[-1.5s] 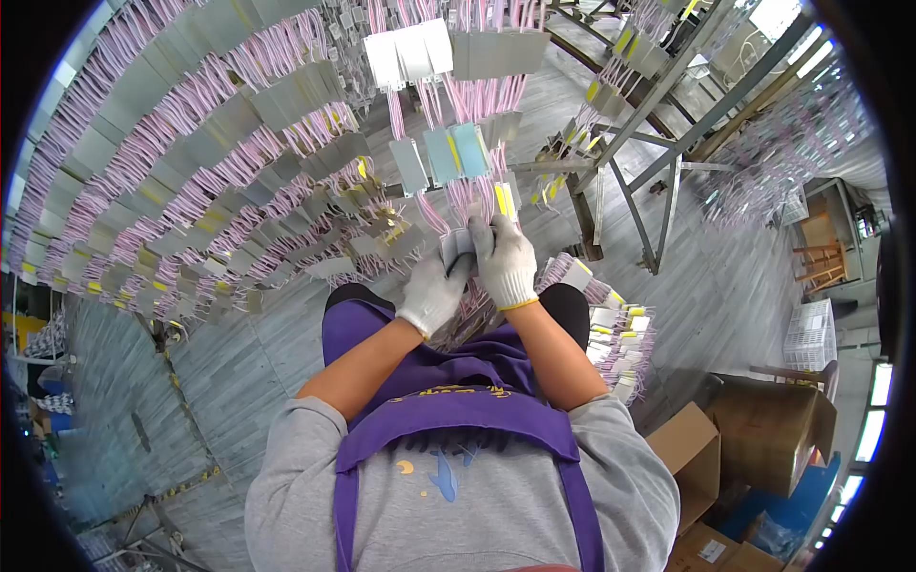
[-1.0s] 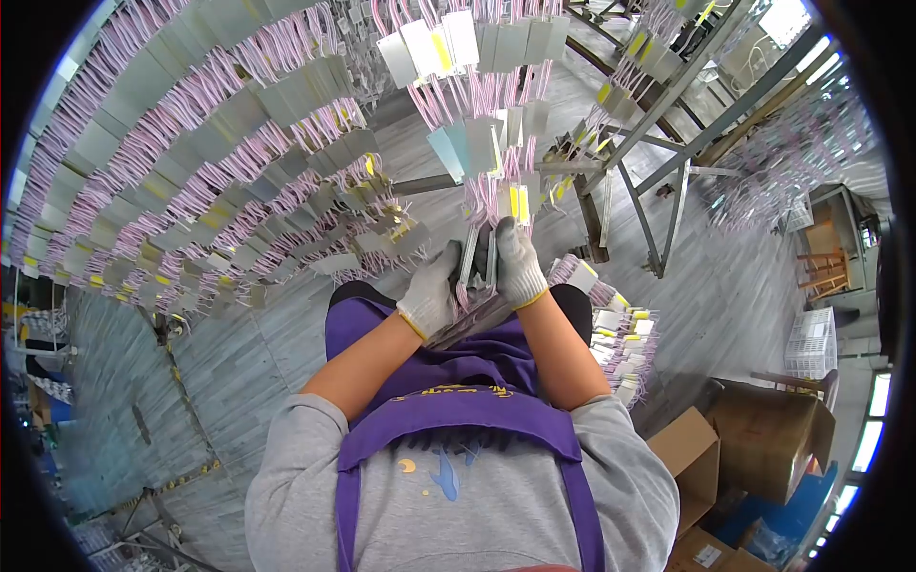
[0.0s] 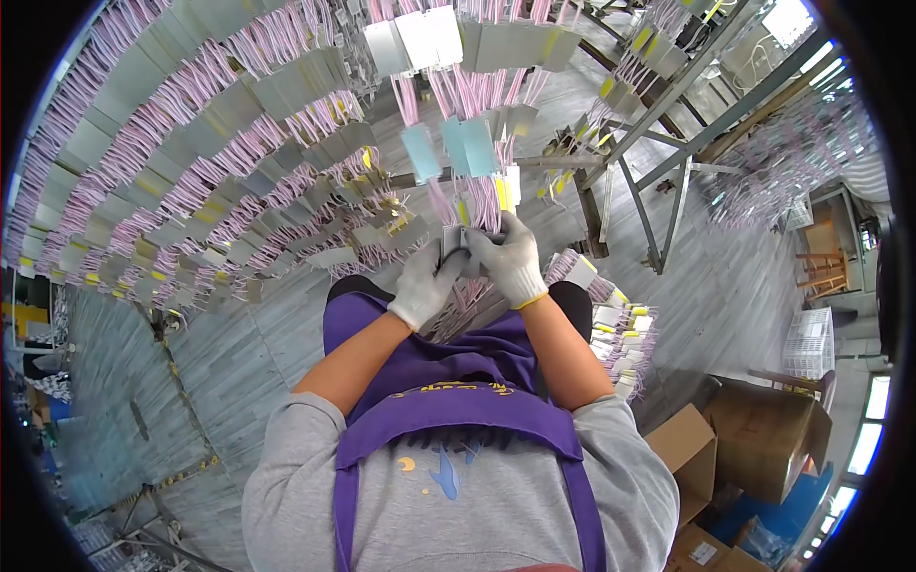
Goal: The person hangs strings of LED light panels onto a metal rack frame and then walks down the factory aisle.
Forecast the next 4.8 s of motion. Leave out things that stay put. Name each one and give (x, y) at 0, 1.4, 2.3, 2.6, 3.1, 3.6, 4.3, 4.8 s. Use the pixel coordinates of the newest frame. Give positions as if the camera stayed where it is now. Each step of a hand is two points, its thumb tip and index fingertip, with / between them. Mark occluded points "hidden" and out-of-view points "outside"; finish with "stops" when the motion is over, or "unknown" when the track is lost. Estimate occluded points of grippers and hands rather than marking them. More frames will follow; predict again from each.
left hand: (465, 255)/(466, 247) (456, 274)/(452, 250) (413, 241)/(420, 235) (419, 259)/(426, 247) (439, 276)/(449, 260) (423, 249)/(443, 235) (423, 249)/(436, 248) (468, 283)/(462, 268)
right hand: (474, 232)/(480, 223) (529, 209)/(534, 215) (549, 210)/(512, 223) (519, 245)/(508, 237) (507, 234)/(519, 230) (506, 226)/(494, 228) (499, 245)/(503, 206) (492, 215)/(507, 216)

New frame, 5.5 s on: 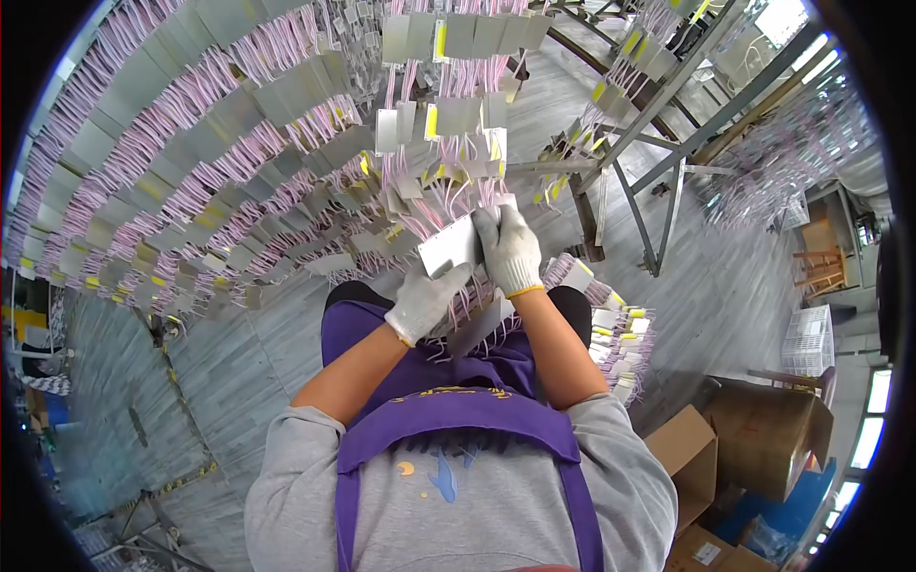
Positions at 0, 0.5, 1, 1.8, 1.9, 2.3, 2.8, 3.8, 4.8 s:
bundle of LED panel strings with pink wires: (447, 147) (459, 150) (454, 145) (452, 144) (460, 143) (452, 139) (441, 141) (461, 142) (473, 141)
left hand: (458, 269)/(453, 257) (448, 260)/(457, 245) (443, 247)/(448, 236) (465, 255)/(462, 235) (467, 256)/(462, 234) (465, 256)/(468, 235) (459, 242)/(460, 227) (442, 224)/(457, 226) (471, 288)/(449, 243)
right hand: (481, 215)/(494, 211) (513, 200)/(483, 222) (485, 224)/(479, 220) (482, 208)/(496, 214) (484, 209)/(499, 213) (469, 218)/(457, 216) (478, 194)/(470, 206) (497, 190)/(458, 196) (480, 195)/(485, 199)

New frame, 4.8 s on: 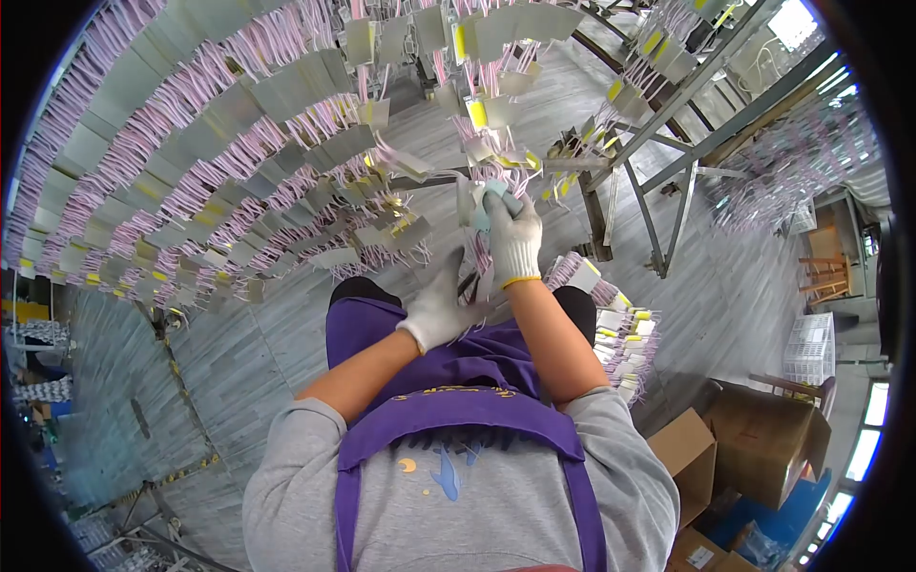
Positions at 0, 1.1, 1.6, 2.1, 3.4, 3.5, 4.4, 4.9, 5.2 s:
bundle of LED panel strings with pink wires: (484, 140) (464, 154) (464, 154) (470, 153) hidden hidden hidden hidden hidden
left hand: (479, 293)/(457, 245) (401, 269)/(407, 253) (412, 267)/(418, 257) (409, 266)/(424, 263) unknown
right hand: (490, 197)/(494, 200) (499, 253)/(502, 245) (495, 256)/(498, 248) (503, 257)/(495, 245) unknown

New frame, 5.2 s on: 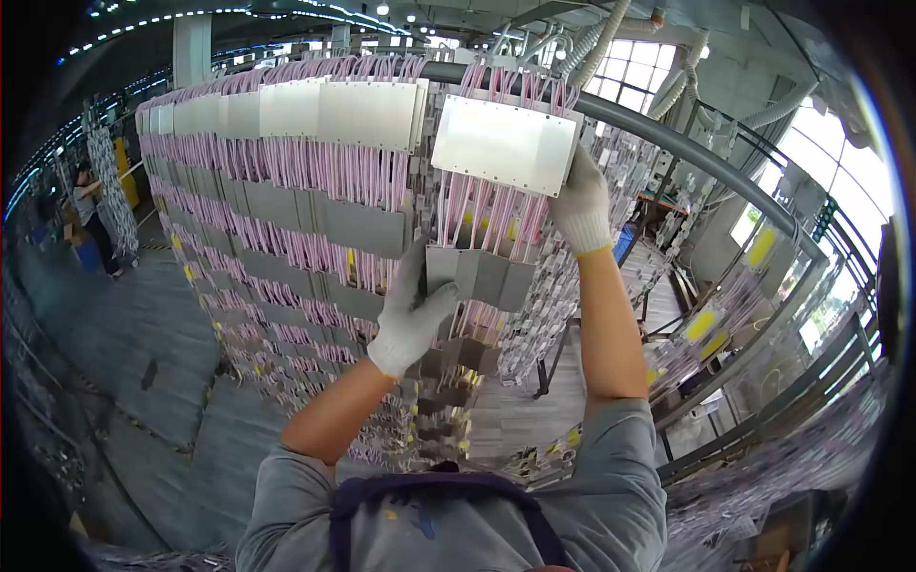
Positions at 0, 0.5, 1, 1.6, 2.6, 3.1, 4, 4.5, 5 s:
bundle of LED panel strings with pink wires: (484, 272) (486, 272) (485, 284) (456, 336) (416, 354) (394, 433) (400, 401) (390, 416) (405, 400)
left hand: (452, 290)/(439, 247) (477, 233)/(438, 164) (468, 237)/(452, 197) (417, 354)/(450, 359) (388, 395)/(386, 382) (298, 382)/(298, 367) (257, 371)/(249, 349) (251, 375)/(248, 356) (336, 406)/(332, 381)
right hand: (551, 158)/(556, 145) (531, 189)/(579, 147) (532, 223)/(527, 187) (567, 207)/(472, 182) (462, 372)/(477, 344) (543, 282)/(552, 285) (593, 255)/(599, 252) (587, 258)/(585, 265) (496, 372)/(506, 356)

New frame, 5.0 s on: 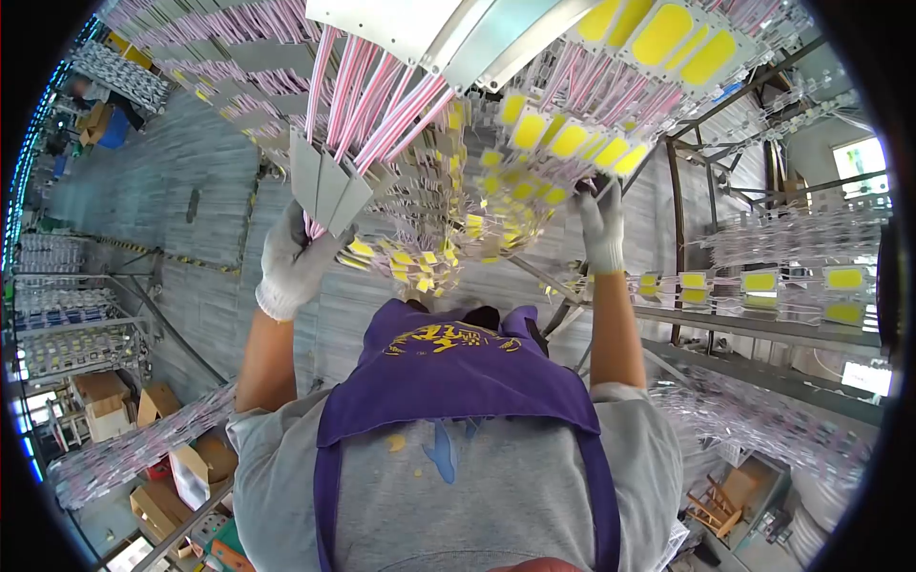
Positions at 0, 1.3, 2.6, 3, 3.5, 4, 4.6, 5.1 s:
bundle of LED panel strings with pink wires: (451, 214) (418, 259) (434, 249) (453, 112) (552, 27) outside outside outside
left hand: (345, 235)/(339, 196) (195, 261)/(190, 235) (313, 227)/(307, 200) (363, 229)/(360, 196) (442, 243)/(451, 196) (469, 22)/outside unknown
right hand: (585, 187)/(599, 166) (518, 246)/(520, 240) (617, 136)/(631, 113) (567, 200)/(564, 190) unknown

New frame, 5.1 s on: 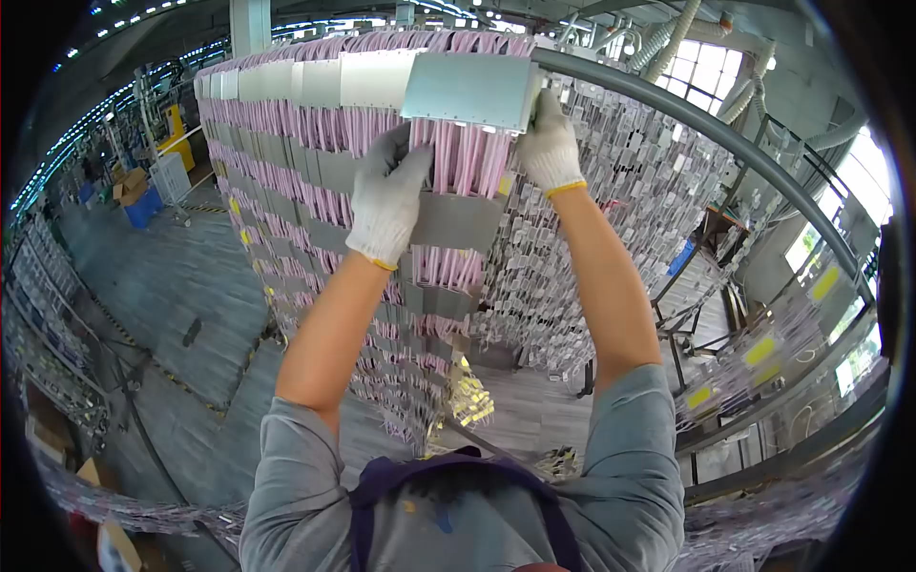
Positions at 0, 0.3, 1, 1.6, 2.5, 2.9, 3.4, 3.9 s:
bundle of LED panel strings with pink wires: (458, 229) (419, 341) stops
bundle of LED panel strings with pink wires: hidden hidden (475, 558) (475, 558) outside outside (430, 566) (434, 508)
left hand: (425, 148)/(416, 129) (419, 278)/(409, 247) (458, 388)/(467, 366) (461, 423)/(465, 398) (387, 526)/(386, 520) outside (420, 537)/(428, 544) (420, 468)/(429, 486)
right hand: (525, 125)/(536, 109) (516, 286)/(519, 279) (448, 563)/(445, 566) outside outside outside outside (498, 522)/(504, 509)

